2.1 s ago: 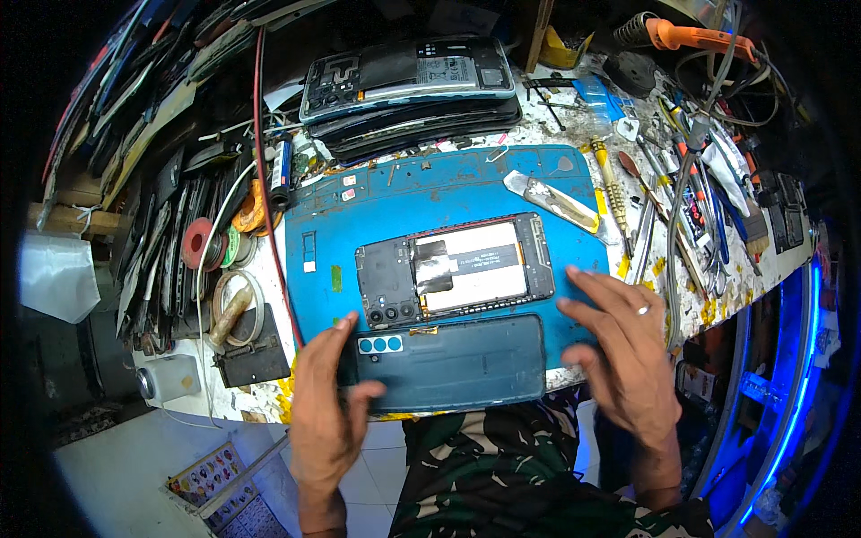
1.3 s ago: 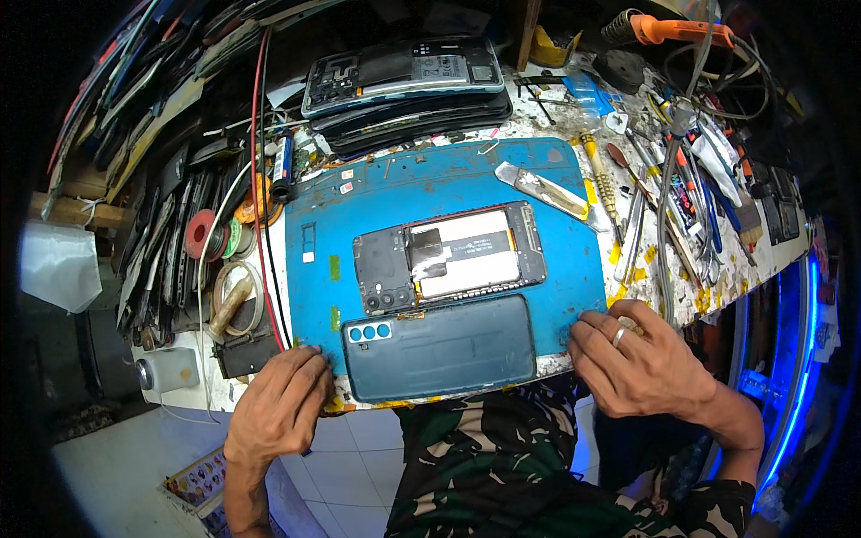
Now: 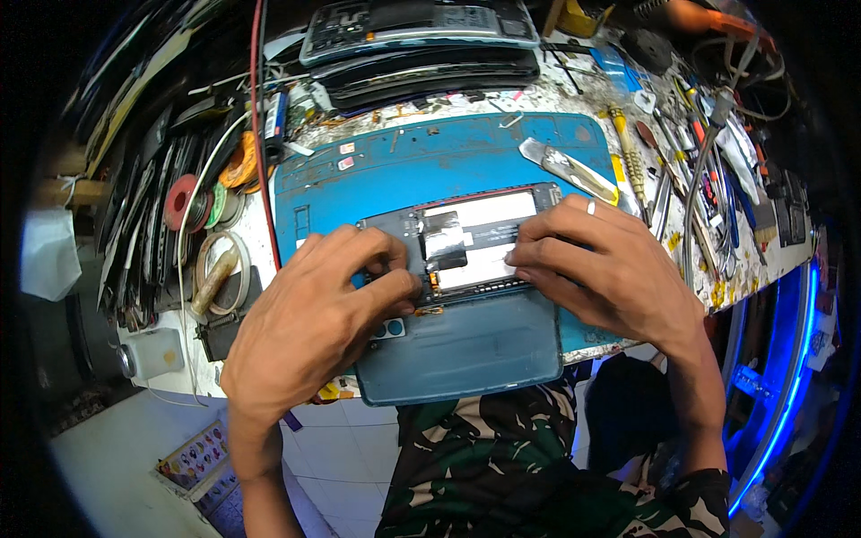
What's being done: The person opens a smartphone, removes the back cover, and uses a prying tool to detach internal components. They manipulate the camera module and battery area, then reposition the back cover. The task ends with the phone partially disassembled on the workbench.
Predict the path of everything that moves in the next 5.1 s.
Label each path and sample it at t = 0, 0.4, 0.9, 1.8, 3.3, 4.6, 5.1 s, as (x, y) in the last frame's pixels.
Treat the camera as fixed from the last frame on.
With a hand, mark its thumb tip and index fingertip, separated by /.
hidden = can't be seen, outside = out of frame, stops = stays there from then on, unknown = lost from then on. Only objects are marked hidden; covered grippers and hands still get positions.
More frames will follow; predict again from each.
opened smartphone with exposed battery: (460, 246) (469, 245) (471, 243) (502, 248) (472, 271) stops
dark teal phone back cover: (460, 350) (460, 350) (455, 350) (439, 324) (374, 283) stops
utility knife: (570, 171) (570, 171) (598, 134) (608, 162) stops
left hand: (389, 317)/(405, 292) (390, 356)/(376, 286) (428, 415)/(404, 336) (373, 367)/(384, 344) (475, 374)/(459, 307) (489, 429)/(469, 314) (488, 434)/(470, 318)
right hand: (531, 278)/(526, 260) (583, 247)/(579, 225) (570, 235)/(579, 167) (579, 339)/(582, 245) (533, 280)/(491, 245) (550, 294)/(519, 278) (545, 268)/(502, 246)

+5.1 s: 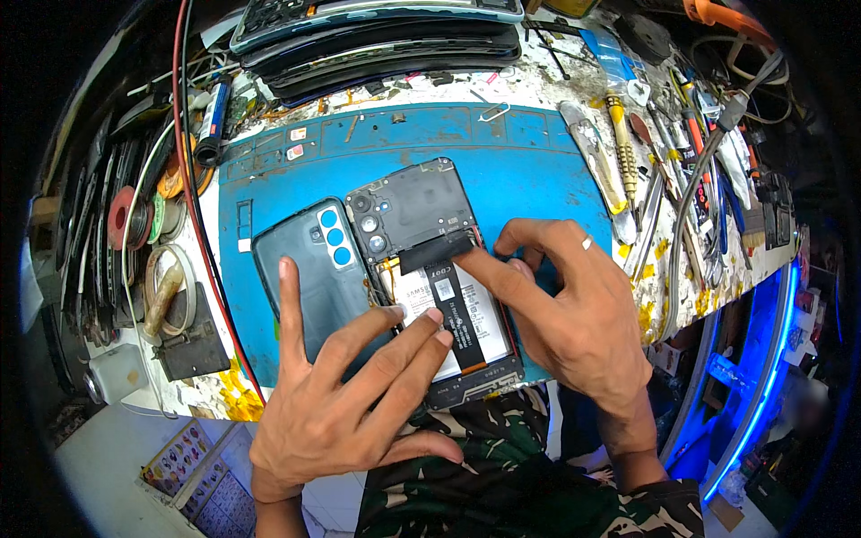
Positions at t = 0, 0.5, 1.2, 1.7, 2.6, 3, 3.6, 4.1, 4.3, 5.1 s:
opened smartphone with exposed battery: (433, 280) (432, 284) (447, 294) (455, 293) (464, 291) (446, 290) (440, 290) (440, 285) stops
dark teal phone back cover: (323, 296) (326, 292) (311, 314) stops
left hand: (456, 453)/(432, 337) (460, 441)/(441, 326) (479, 453)/(447, 329) (483, 451)/(453, 323) (483, 453)/(456, 323) (459, 465)/(435, 308) (297, 449)/(253, 294) (449, 406)/(455, 346) (435, 398)/(454, 338) (444, 396)/(461, 347)
right hand: (517, 278)/(468, 256) (514, 307)/(476, 287) (405, 253)/(383, 210) (396, 241)/(392, 216) (401, 244)/(346, 203) (525, 244)/(450, 244) (575, 258)/(558, 247) (563, 315)/(566, 306) (645, 227)/(647, 211) (636, 227)/(651, 225)

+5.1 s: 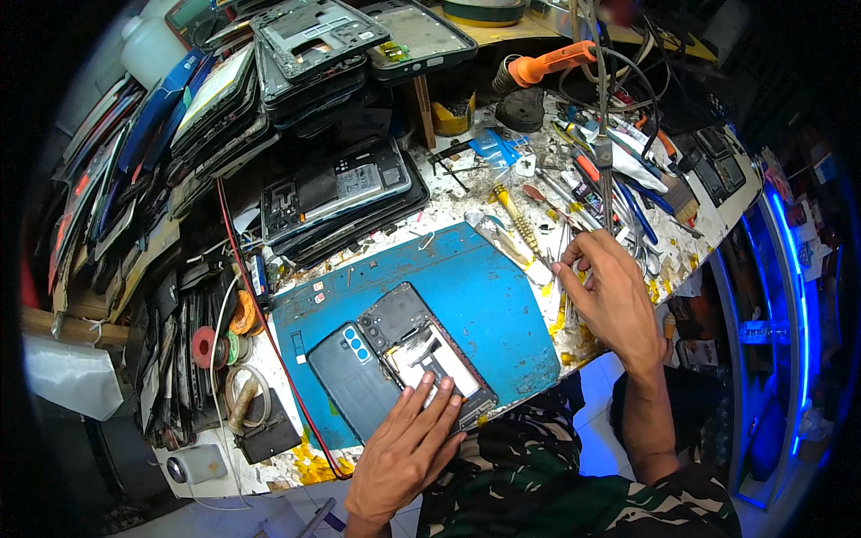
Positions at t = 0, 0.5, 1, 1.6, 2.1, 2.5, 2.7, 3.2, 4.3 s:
opened smartphone with exposed battery: (424, 355) (426, 356) (431, 358) (396, 360) (369, 392) stops
left hand: (460, 438)/(458, 397) (451, 442)/(455, 420) (444, 441)/(442, 433) (444, 431)/(383, 389) (432, 435)/(347, 412) stops
right hand: (560, 268)/(573, 260) (515, 404)/(516, 375) (481, 421)/(474, 372) (448, 465)/(438, 409) (425, 432)/(396, 389) (386, 409)/(348, 349) (387, 409)/(349, 352) (394, 406)/(353, 350) (385, 391)/(342, 339)

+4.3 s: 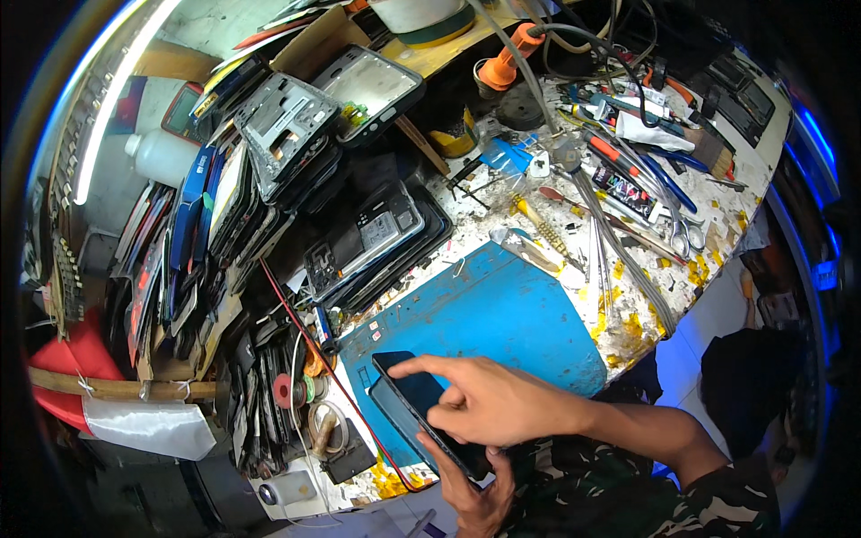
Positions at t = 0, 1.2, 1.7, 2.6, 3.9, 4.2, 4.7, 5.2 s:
opened smartphone with exposed battery: (425, 410) (470, 376) (477, 380) (475, 380) (474, 378) stops
dark teal phone back cover: (397, 414) (397, 414) (397, 414) (419, 411) (414, 404) (410, 399) stops
left hand: (489, 446)/(414, 434) (517, 442)/(500, 401) (526, 438)/(474, 396) (497, 464)/(464, 427) (487, 456)/(470, 423) (485, 461)/(462, 424) (513, 453)/(487, 416) (516, 452)/(493, 422)
right hand: (437, 413)/(397, 370) (509, 436)/(497, 360) (531, 442)/(507, 363) (542, 430)/(514, 365) (541, 432)/(510, 366) (531, 444)/(507, 382) (521, 425)/(507, 387) (522, 409)/(501, 396)

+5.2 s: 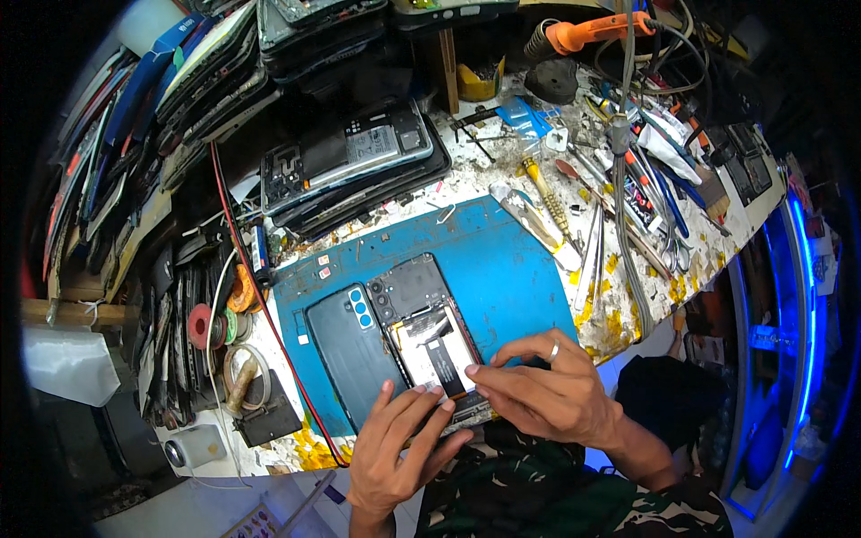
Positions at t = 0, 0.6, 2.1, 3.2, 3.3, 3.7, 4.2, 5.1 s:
opened smartphone with exposed battery: (428, 342) (427, 340) (426, 340) (431, 339) (430, 339) (433, 337) (443, 350) (455, 342)
left hand: (465, 433)/(448, 398) (461, 430)/(446, 405) (452, 436)/(450, 412) (474, 447)/(455, 397) (480, 452)/(453, 385) (486, 446)/(461, 383) (493, 434)/(440, 355) (487, 407)/(435, 347)
right hand: (485, 388)/(471, 370) (502, 410)/(490, 399) (506, 431)/(483, 406) (496, 430)/(486, 399) (521, 383)/(517, 354) (506, 294)/(495, 264) (415, 316)/(385, 282) (393, 312)/(346, 283)

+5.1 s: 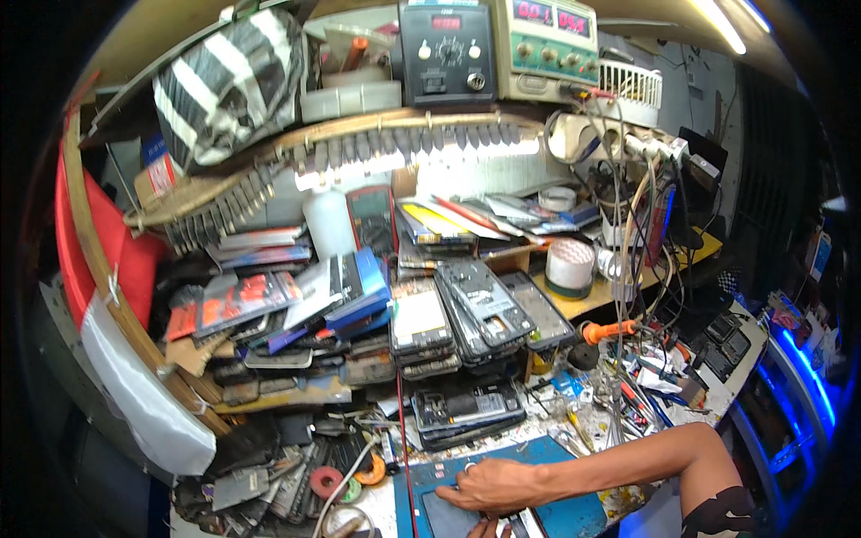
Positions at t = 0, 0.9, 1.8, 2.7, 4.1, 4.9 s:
opened smartphone with exposed battery: (518, 522) (510, 523) (507, 512) (506, 516) (529, 536) (522, 533)
metal tweezers: (605, 449) (605, 449) (605, 449) (587, 459) (595, 503) (603, 513)
left hand: outside/(505, 524) outside/(497, 530) (549, 537)/(492, 509) outside/(513, 518) outside outside/(540, 524)
right hand: (473, 505)/(444, 482) (495, 495)/(479, 476) (621, 429)/(608, 422) (568, 474)/(576, 460) (590, 536)/(599, 527) (599, 531)/(602, 509)

